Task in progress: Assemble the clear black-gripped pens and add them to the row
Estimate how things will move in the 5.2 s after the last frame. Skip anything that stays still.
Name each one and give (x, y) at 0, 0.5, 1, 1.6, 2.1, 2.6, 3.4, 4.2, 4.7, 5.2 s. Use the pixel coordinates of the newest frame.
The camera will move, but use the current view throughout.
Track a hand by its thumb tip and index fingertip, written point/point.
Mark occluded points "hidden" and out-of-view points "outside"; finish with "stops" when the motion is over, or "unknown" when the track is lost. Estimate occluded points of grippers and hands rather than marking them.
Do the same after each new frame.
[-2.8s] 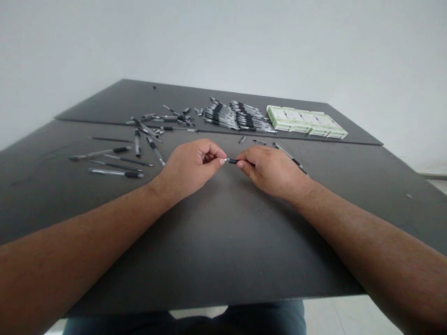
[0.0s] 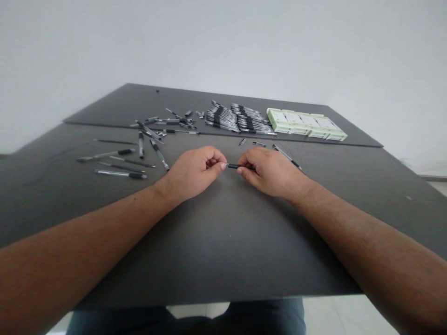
clear pen cap with black clip: (242, 141) (242, 141) (242, 141) (233, 142) (226, 142) (206, 154) (214, 160) (220, 165) (221, 166) (224, 155)
left hand: (224, 165)/(223, 166) (224, 165)/(223, 168) (224, 167)/(223, 169) (241, 140)/(238, 140) (220, 147)/(224, 143) (210, 154)/(200, 147) (217, 164)/(210, 158) (221, 167)/(218, 164) (220, 167)/(219, 165) (213, 163)/(213, 159)

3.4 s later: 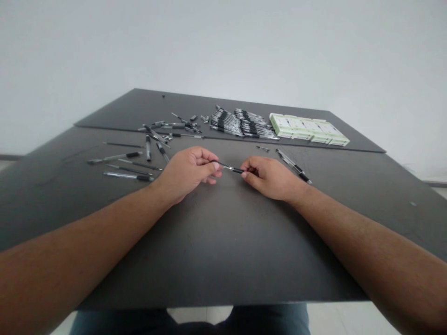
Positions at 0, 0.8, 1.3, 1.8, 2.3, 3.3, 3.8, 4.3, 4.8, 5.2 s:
clear black-gripped pen: (238, 170) (236, 172) (236, 172) (241, 164) (235, 136) hidden hidden hidden hidden hidden
clear pen cap with black clip: (219, 164) (225, 169) (226, 169) (229, 159) hidden hidden hidden hidden hidden hidden
left hand: (223, 167)/(216, 161) (226, 170)/(223, 167) (225, 170)/(224, 168) (218, 167)/(218, 162) (223, 173)/(224, 173) (223, 175)/(226, 175) (227, 183)/(231, 186) (226, 187)/(229, 190) stops
right hand: (244, 174)/(242, 175) (243, 175)/(241, 175) (244, 174)/(241, 175) (249, 168)/(245, 168) (238, 138)/(234, 137) (227, 126)/(224, 127) (266, 127)/(264, 126) (299, 149)/(297, 148) (294, 167)/(291, 165) (289, 168)/(289, 167)

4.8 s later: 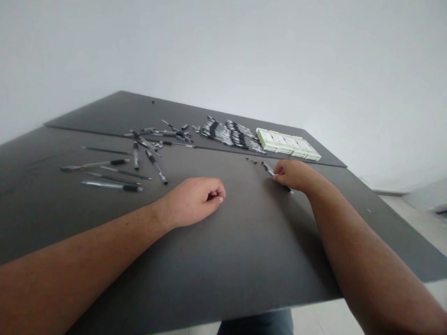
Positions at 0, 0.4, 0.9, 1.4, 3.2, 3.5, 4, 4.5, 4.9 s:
clear black-gripped pen barrel: (285, 186) (284, 186) (283, 188) (273, 175) hidden (248, 160) (248, 160) (246, 164) (238, 172)
thin black ink refill: (112, 179) (112, 179) (112, 179) (112, 179) hidden hidden hidden (204, 158) (194, 154)
left hand: (218, 198)/(221, 201) (217, 198)/(221, 201) (217, 198)/(221, 201) (218, 199)/(221, 202) (166, 163)/(168, 166) (142, 173)/(142, 178) (147, 173)/(143, 180) (201, 142)/(200, 143) (187, 141)/(187, 143)
right hand: (278, 178)/(276, 176) (274, 179)/(273, 178) (275, 182)/(276, 186) (275, 162)/(277, 156) unknown

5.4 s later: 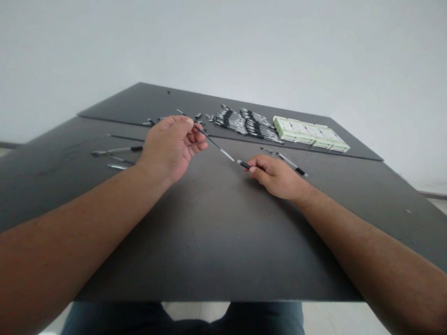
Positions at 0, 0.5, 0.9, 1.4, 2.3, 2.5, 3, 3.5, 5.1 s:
thin black ink refill: (206, 137) (208, 138) (208, 137) (208, 138) (233, 167) (233, 167) (233, 165) (237, 156) (237, 155)
left hand: (196, 121)/(193, 124) (199, 120)/(194, 125) (200, 121)/(194, 125) (200, 122)/(195, 126) (232, 167)/(228, 168) (231, 167)/(227, 168) (229, 168)/(228, 165) (210, 152)/(211, 151) (191, 141)/(194, 144)

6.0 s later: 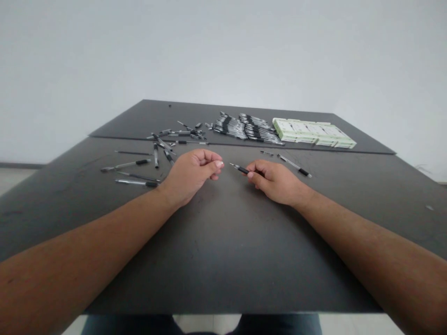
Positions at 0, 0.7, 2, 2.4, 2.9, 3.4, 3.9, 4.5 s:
clear black-gripped pen barrel: (243, 170) (241, 174) (240, 178) stops
silver pen tip cone: (222, 165) (229, 170) (232, 178) stops
left hand: (225, 165)/(220, 162) (229, 170)/(226, 169) (229, 178)/(229, 178) stops
right hand: (249, 175)/(247, 178) (247, 178)/(244, 181) (245, 183)/(246, 183) (245, 182)/(245, 185) (245, 183)/(244, 185) (244, 186)/(246, 185) (245, 183)/(246, 186) (245, 187)/(245, 185)

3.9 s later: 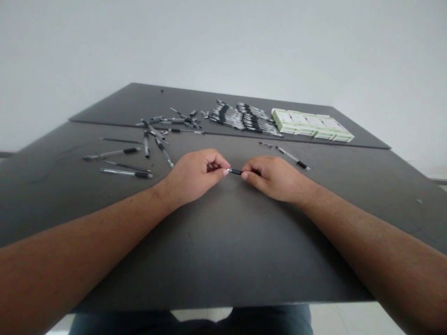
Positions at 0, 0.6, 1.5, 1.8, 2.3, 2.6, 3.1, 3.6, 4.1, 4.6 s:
clear black-gripped pen barrel: (237, 171) (238, 172) (237, 172) (237, 172) (238, 171) (254, 147) (279, 140) (262, 154) (252, 155) (244, 164)
silver pen tip cone: (230, 170) (230, 171) (230, 170) (231, 172) (231, 171) (246, 140) (273, 135) (253, 150) (243, 146) (234, 158)
clear pen cap with black clip: (265, 144) (265, 144) (265, 144) (265, 144) (265, 144) (265, 144) (265, 144) (258, 153) (246, 166) (238, 170)
left hand: (227, 171)/(227, 171) (226, 171)/(227, 171) (226, 170)/(228, 171) (226, 172)/(228, 172) (226, 170)/(228, 173) (224, 168)/(229, 158) (223, 170)/(228, 163) (223, 173)/(229, 166) (229, 177)/(235, 171) (233, 175)/(234, 172)
right hand: (242, 175)/(244, 178) (243, 179)/(242, 177) (243, 175)/(242, 179) (244, 176)/(243, 178) (244, 174)/(242, 178) (259, 155)/(255, 155) (278, 147)/(271, 138) (264, 158)/(265, 159) (248, 165)/(242, 162) (242, 175)/(245, 173)

